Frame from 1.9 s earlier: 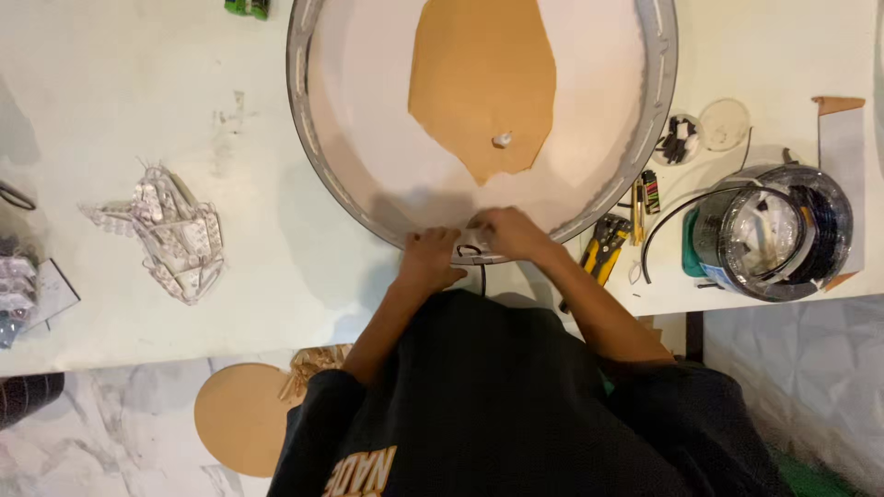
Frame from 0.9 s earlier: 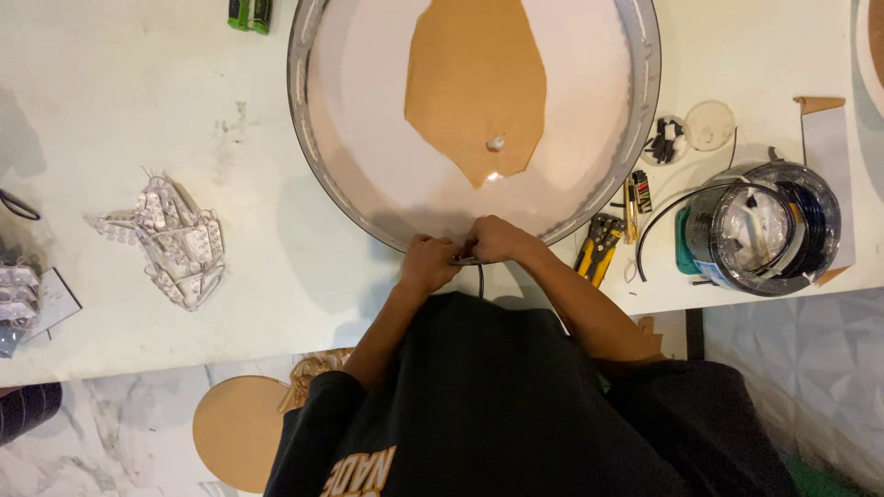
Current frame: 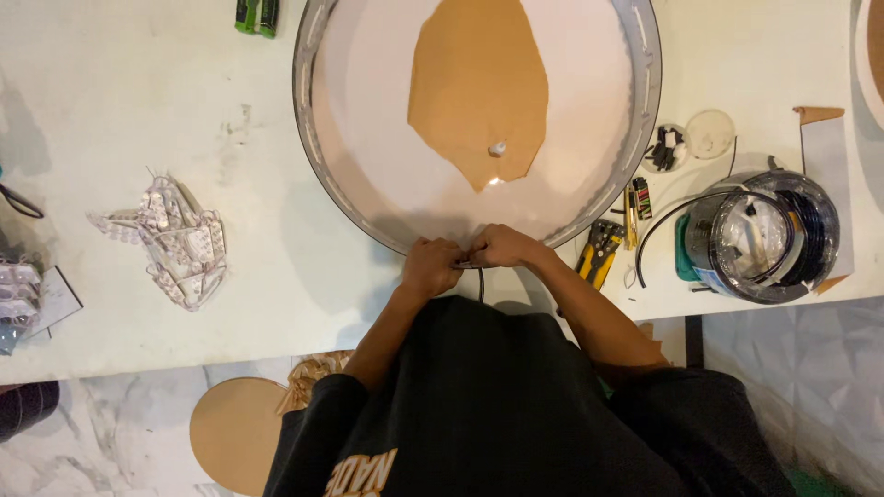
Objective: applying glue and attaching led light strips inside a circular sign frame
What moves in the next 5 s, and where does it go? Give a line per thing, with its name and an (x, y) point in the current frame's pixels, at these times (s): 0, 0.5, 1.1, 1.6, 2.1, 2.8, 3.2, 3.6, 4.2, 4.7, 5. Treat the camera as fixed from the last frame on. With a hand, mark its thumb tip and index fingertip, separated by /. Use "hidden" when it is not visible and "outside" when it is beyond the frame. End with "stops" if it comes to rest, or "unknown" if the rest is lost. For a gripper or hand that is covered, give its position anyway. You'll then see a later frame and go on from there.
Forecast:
small white glue bottle: (499, 148) (499, 148) (497, 219) (495, 218) (487, 223) (488, 235) (489, 238) (521, 206) (501, 171) stops
right hand: (468, 259)/(470, 264) (477, 171)/(507, 127) (495, 230)/(491, 216) (490, 221)/(493, 226) (482, 227)/(482, 230) (485, 244)/(484, 242) (487, 242)/(487, 242) (518, 207)/(517, 203) (489, 177)/(492, 163) (491, 173)/(499, 157) (491, 175)/(495, 163)

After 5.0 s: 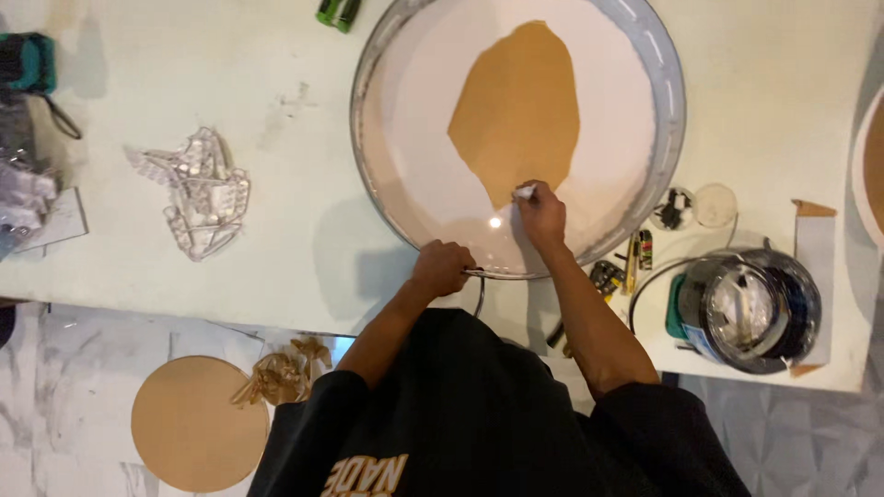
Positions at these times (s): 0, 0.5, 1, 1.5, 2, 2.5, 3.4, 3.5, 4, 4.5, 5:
small white glue bottle: (526, 192) (527, 184) (526, 182) (526, 182) (526, 182) (526, 182) (526, 182) (527, 186) (519, 212) (520, 234) (509, 239)
left hand: (468, 274)/(467, 273) (469, 274)/(471, 273) (471, 272)/(471, 272) (469, 276)/(470, 275) (469, 276)/(469, 274) (473, 276)/(482, 263) (478, 274)/(477, 275) stops
right hand: (517, 196)/(524, 187) (518, 190)/(521, 183) (512, 234)/(507, 225) (484, 282)/(484, 272) (484, 281)/(481, 273) (487, 280)/(486, 274) (509, 208)/(540, 168) (514, 194)/(526, 180) (517, 223)/(516, 202) (518, 238)/(514, 233) (504, 246)/(501, 243)

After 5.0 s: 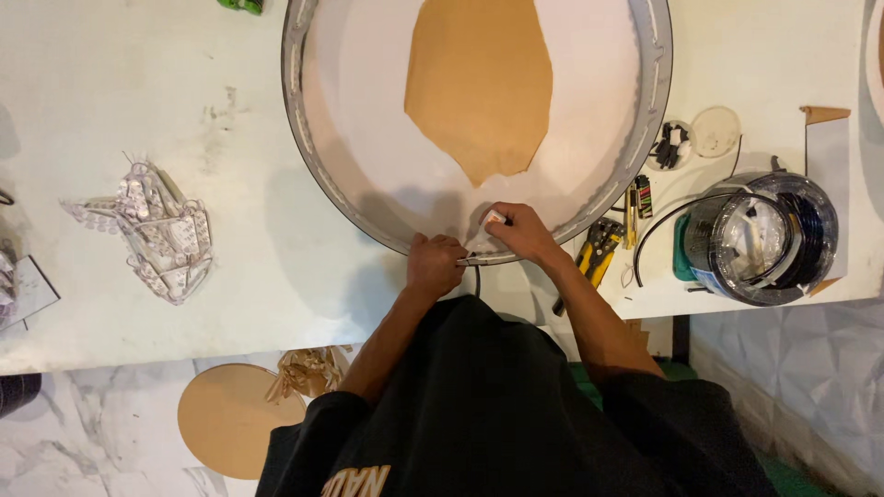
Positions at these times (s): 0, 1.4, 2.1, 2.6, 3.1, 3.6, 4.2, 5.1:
small white glue bottle: (490, 222) (514, 159) (498, 143) stops
right hand: (487, 229)/(483, 226) (504, 168)/(511, 152) (492, 152)/(495, 138) (496, 206)/(490, 195) (479, 269)/(476, 258) (478, 263)/(482, 258) stops

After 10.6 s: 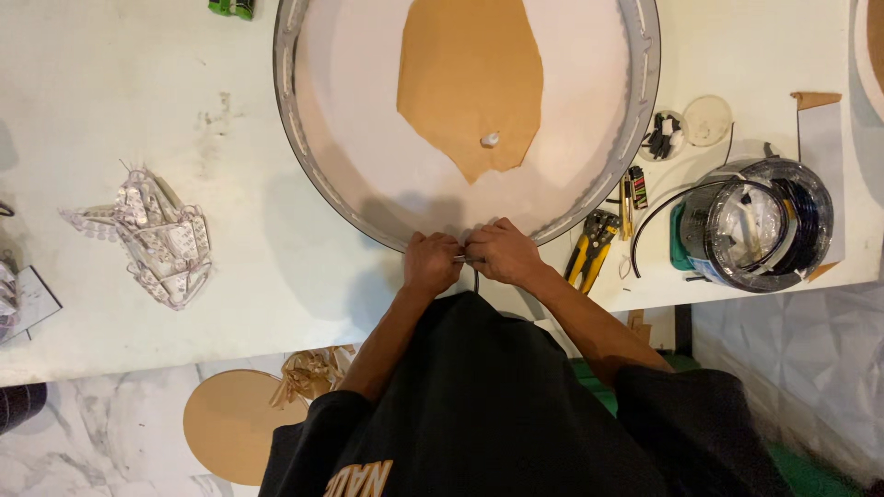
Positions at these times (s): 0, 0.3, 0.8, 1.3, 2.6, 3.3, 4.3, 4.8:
left hand: (460, 258)/(456, 258) (460, 258)/(456, 260) (459, 258)/(456, 258) (460, 258)/(458, 259) (457, 258)/(456, 259) (456, 258)/(459, 253) (451, 259)/(460, 237) (445, 262)/(456, 233)
right hand: (470, 260)/(473, 257) (467, 261)/(471, 257) (469, 260)/(472, 257) (469, 260)/(473, 259) (469, 261)/(474, 257) (470, 266)/(467, 241) (470, 266)/(464, 232) (467, 272)/(463, 242)

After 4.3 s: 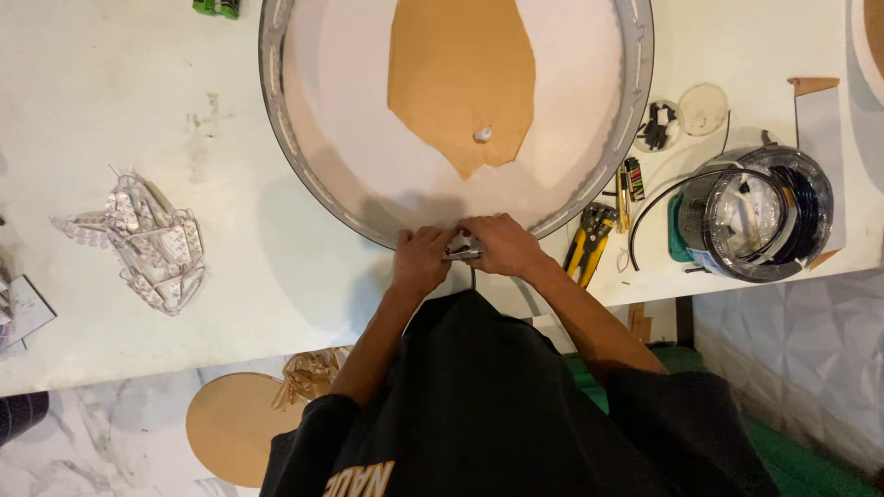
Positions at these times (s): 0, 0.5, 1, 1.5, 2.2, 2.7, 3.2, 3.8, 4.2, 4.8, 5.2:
small white glue bottle: (483, 134) (483, 134) (483, 134) (483, 134) (483, 134) (483, 134) (483, 134) (483, 134) (479, 158) (490, 228) (486, 234)
left hand: (446, 257)/(455, 234) (441, 260)/(451, 230) (438, 259)/(444, 234) (440, 259)/(444, 234) (440, 260)/(446, 235) (440, 259)/(449, 232) (441, 263)/(448, 239) (441, 262)/(445, 254) stops
right hand: (466, 263)/(458, 229) (462, 269)/(458, 239) (453, 246)/(451, 247) (442, 248)/(452, 251) (449, 246)/(452, 246) (451, 247)/(453, 242) (453, 246)/(450, 239) (470, 166)/(501, 123) (466, 165)/(470, 163) (492, 232)/(483, 219) (488, 242)/(479, 231)

